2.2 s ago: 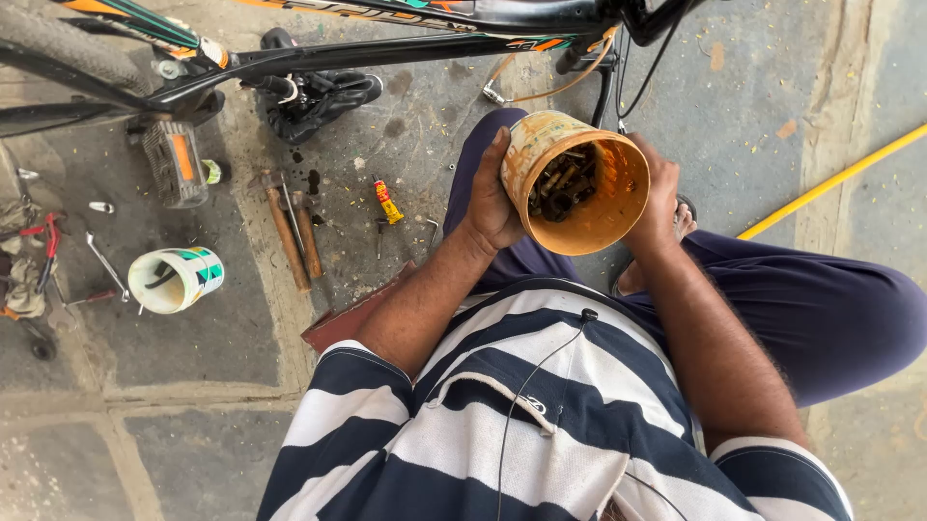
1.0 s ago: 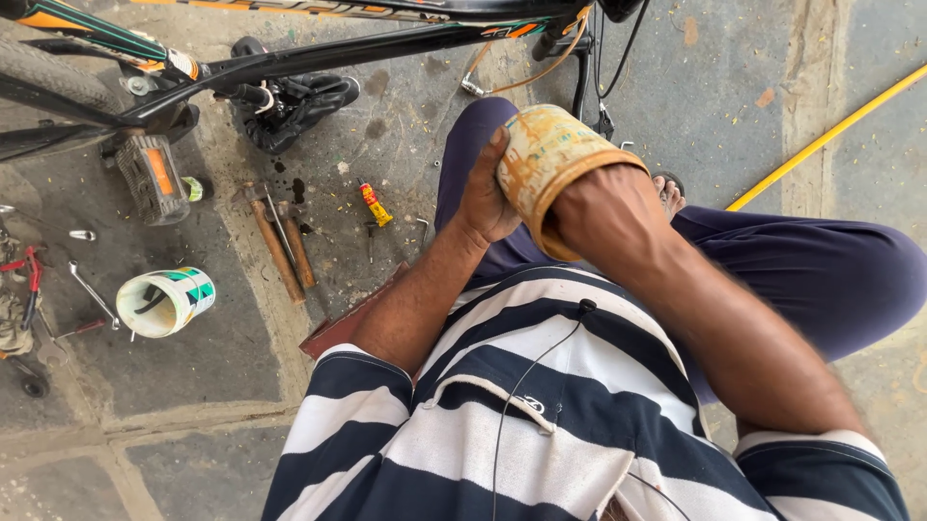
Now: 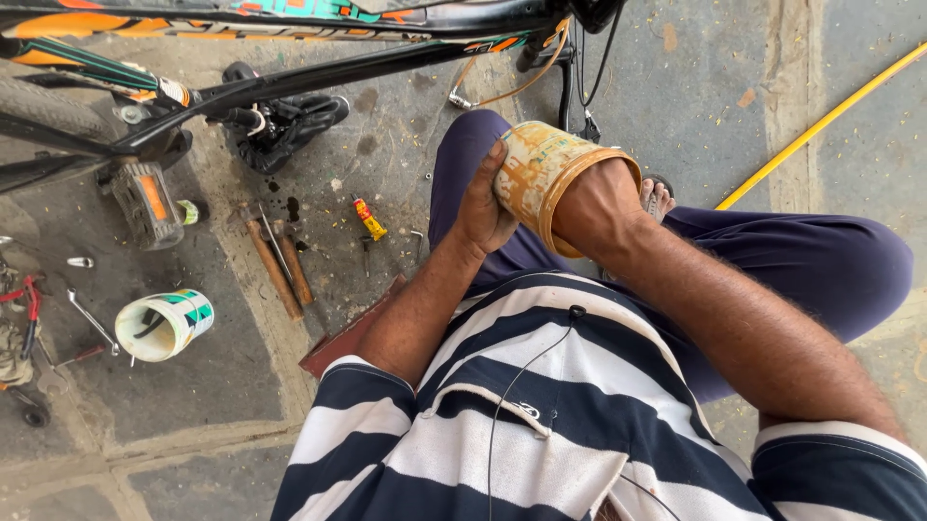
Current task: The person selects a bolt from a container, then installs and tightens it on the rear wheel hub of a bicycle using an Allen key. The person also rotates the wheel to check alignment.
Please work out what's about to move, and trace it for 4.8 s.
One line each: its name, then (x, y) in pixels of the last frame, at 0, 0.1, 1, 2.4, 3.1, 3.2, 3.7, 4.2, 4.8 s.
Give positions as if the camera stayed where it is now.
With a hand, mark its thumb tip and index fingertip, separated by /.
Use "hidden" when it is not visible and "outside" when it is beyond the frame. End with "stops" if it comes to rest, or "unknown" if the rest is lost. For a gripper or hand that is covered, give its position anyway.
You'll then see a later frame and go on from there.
orange plastic tub of bolts: (558, 181) (558, 182) (539, 174) (552, 175) (529, 178) (528, 178) (521, 178) (516, 179) (510, 187)
small metal bolt: hidden hidden (600, 204) hidden (598, 199) (597, 203) (611, 207) (608, 189) (609, 183)
left hand: (495, 145)/(538, 147) (496, 147)/(537, 147) (459, 129)/(519, 125) (486, 139)/(533, 139) (455, 137)/(510, 134) (454, 135)/(508, 134) (442, 140)/(497, 140) stops
right hand: (552, 208)/(542, 179) (553, 207)/(544, 180) (597, 206)/(602, 195) (551, 196)/(534, 163) (611, 190)/(618, 177) (608, 194)/(612, 174) (625, 202)/(620, 184) (612, 199)/(611, 165) (616, 191)/(606, 160)

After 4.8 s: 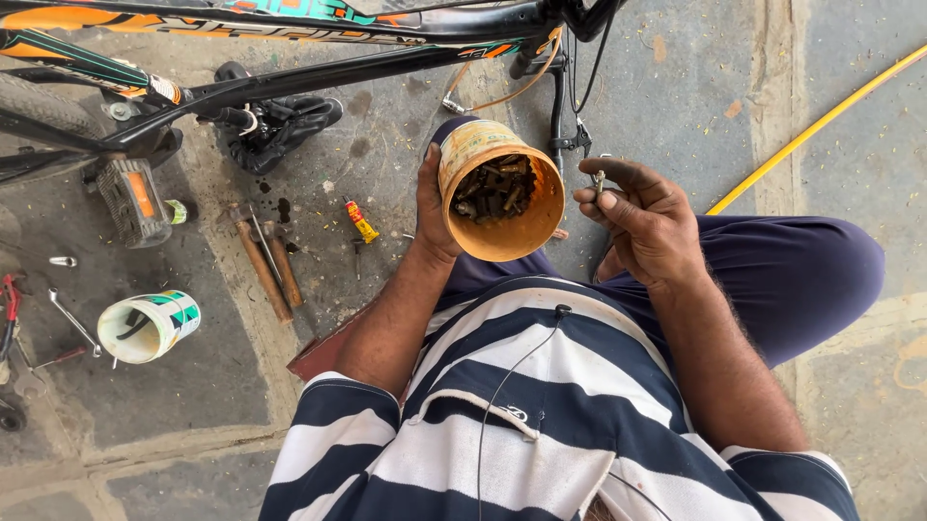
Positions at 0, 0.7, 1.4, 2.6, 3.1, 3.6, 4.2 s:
orange plastic tub of bolts: (501, 190) (512, 183) (517, 177) (524, 178) (527, 180) (532, 183) (516, 179)
small metal bolt: (598, 187) (607, 183) (632, 173) hidden hidden hidden (564, 205)
left hand: (430, 147)/(487, 145) (434, 142)/(493, 141) (436, 141)/(492, 136) (447, 146)/(494, 142) (447, 145)/(498, 141) (467, 153)/(507, 151) (441, 146)/(488, 140)
right hand: (605, 195)/(596, 164) (611, 189)/(602, 161) (628, 181)/(627, 160) (570, 178)/(573, 168) (580, 175)/(593, 173) (575, 237)/(519, 183) (573, 204)/(563, 188)

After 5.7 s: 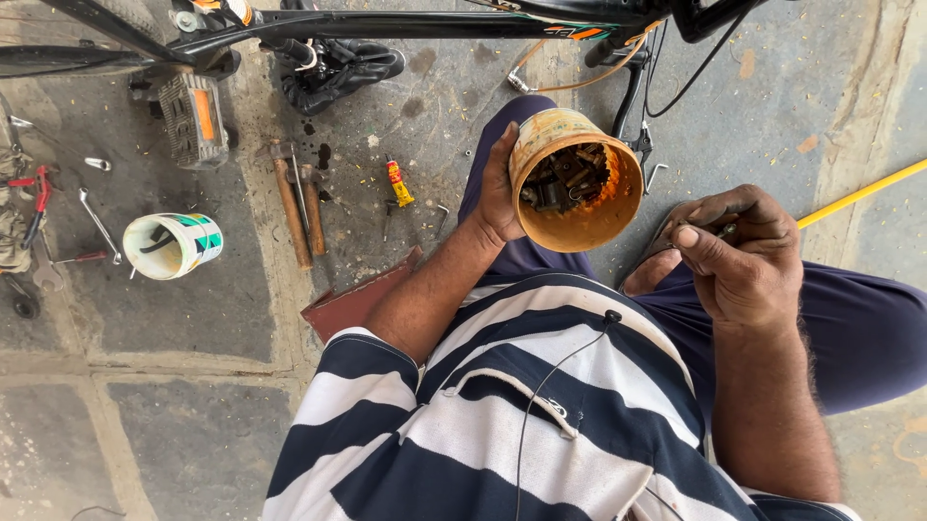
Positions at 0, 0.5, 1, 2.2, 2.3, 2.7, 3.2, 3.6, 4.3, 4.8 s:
orange plastic tub of bolts: (574, 179) (584, 179) (591, 185) (594, 195) (596, 197) (606, 203) (612, 211) (604, 198) (607, 179) (587, 172)
left hand: (509, 126)/(561, 139) (514, 125)/(569, 138) (523, 129)/(578, 143) (527, 143)/(581, 156) (529, 142)/(583, 157) (539, 146)/(596, 161) (546, 153)/(595, 166) (533, 148)/(589, 161) (528, 146)/(574, 141) (533, 133)/(614, 137)
right hand: (684, 231)/(701, 226) (677, 229)/(679, 217) (612, 238)/(620, 217) (674, 207)/(684, 206) (674, 209)/(680, 206) (637, 207)/(642, 185) (636, 204)/(636, 184) (675, 190)/(680, 185) (644, 205)/(635, 191) (673, 169)/(686, 193)

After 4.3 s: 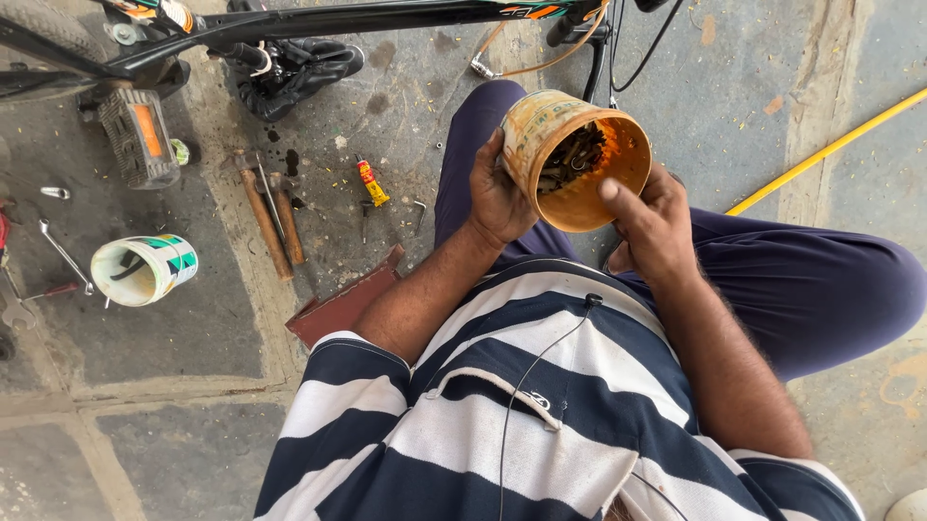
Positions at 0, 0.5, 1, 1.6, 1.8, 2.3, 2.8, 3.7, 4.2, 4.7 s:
orange plastic tub of bolts: (577, 159) (555, 154) (565, 139) (573, 140) (571, 141) (571, 137) (573, 135) (571, 138) (570, 136) (547, 129)
left hand: (494, 133)/(540, 123) (497, 119)/(579, 116) (488, 119)/(550, 108) (494, 120)/(556, 111) (492, 119)/(555, 112) (497, 117)/(556, 108) (501, 116)/(561, 107) (497, 118)/(557, 108) (497, 113)/(558, 106) (476, 109)/(549, 93)
right hand: (615, 182)/(606, 169) (638, 143)/(654, 166) (633, 173)/(627, 164) (605, 181)/(610, 160) (606, 182)/(611, 161) (611, 171)/(617, 154) (612, 172)/(619, 153) (612, 173)/(617, 155) (611, 171)/(617, 145) (599, 154)/(617, 108)

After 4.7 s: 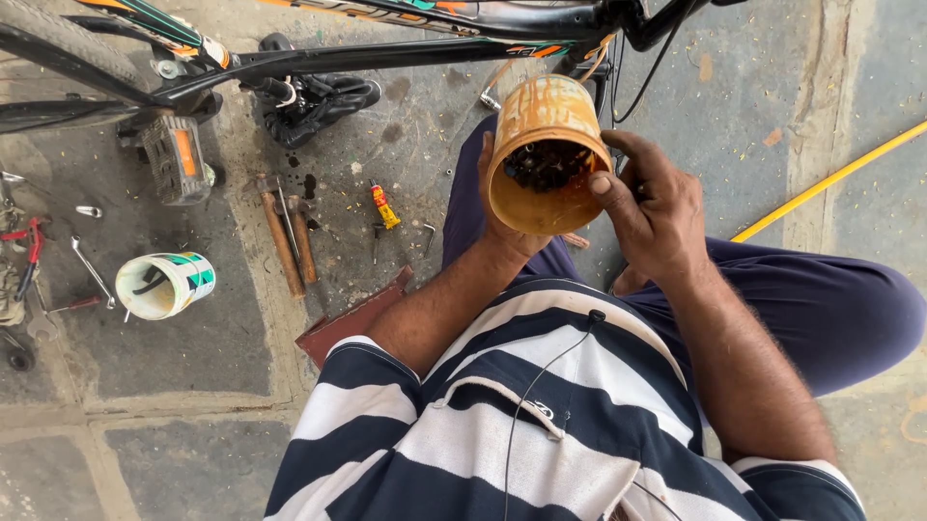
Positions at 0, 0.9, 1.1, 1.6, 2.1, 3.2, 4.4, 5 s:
orange plastic tub of bolts: (547, 155) (556, 148) (557, 149) (567, 153) (539, 145) (554, 157) (450, 172) (371, 225)
small metal bolt: hidden hidden hidden hidden (643, 209) (620, 200) (634, 201) (630, 220)
left hand: (483, 137)/(550, 123) (483, 137)/(539, 120) (485, 139)/(541, 121) (494, 139)/(552, 128) (471, 134)/(522, 115) (483, 142)/(546, 130) (398, 149)/(440, 135) (336, 198)/(362, 201)
right hand: (595, 177)/(612, 136) (617, 181)/(630, 159) (620, 186)/(632, 172) (561, 210)/(570, 187) (639, 216)/(631, 186) (627, 191)/(624, 171) (657, 199)/(631, 173) (637, 221)/(632, 203)

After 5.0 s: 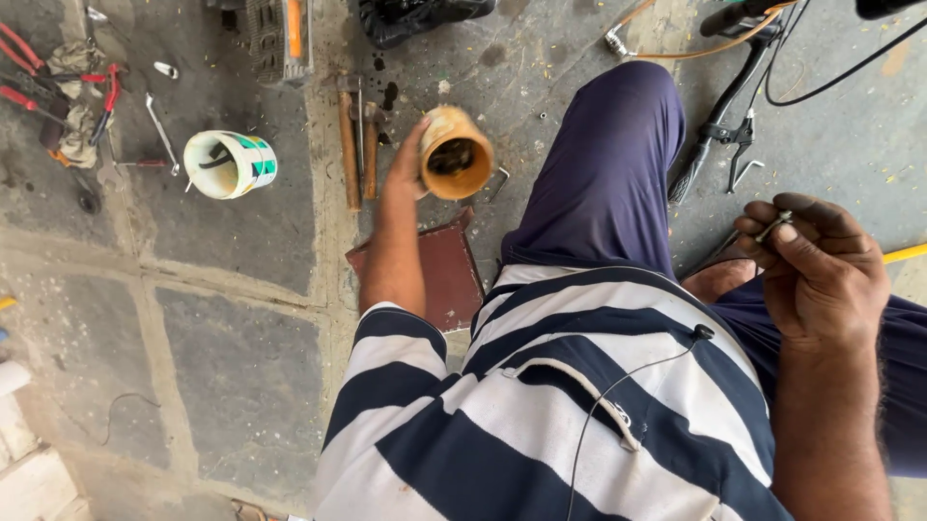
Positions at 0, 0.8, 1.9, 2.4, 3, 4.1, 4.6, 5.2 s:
orange plastic tub of bolts: (453, 153) (420, 183) (415, 170) (415, 170) (415, 170) (415, 170) (415, 170) hidden
small metal bolt: (773, 227) (874, 220) hidden hidden hidden hidden hidden hidden
left hand: (425, 115)/(448, 125) (424, 137)/(391, 129) outside outside outside outside outside unknown
right hand: (782, 230)/(785, 207) (882, 227)/(887, 210) (689, 213)/(682, 212) (686, 207)/(691, 204) outside outside outside outside

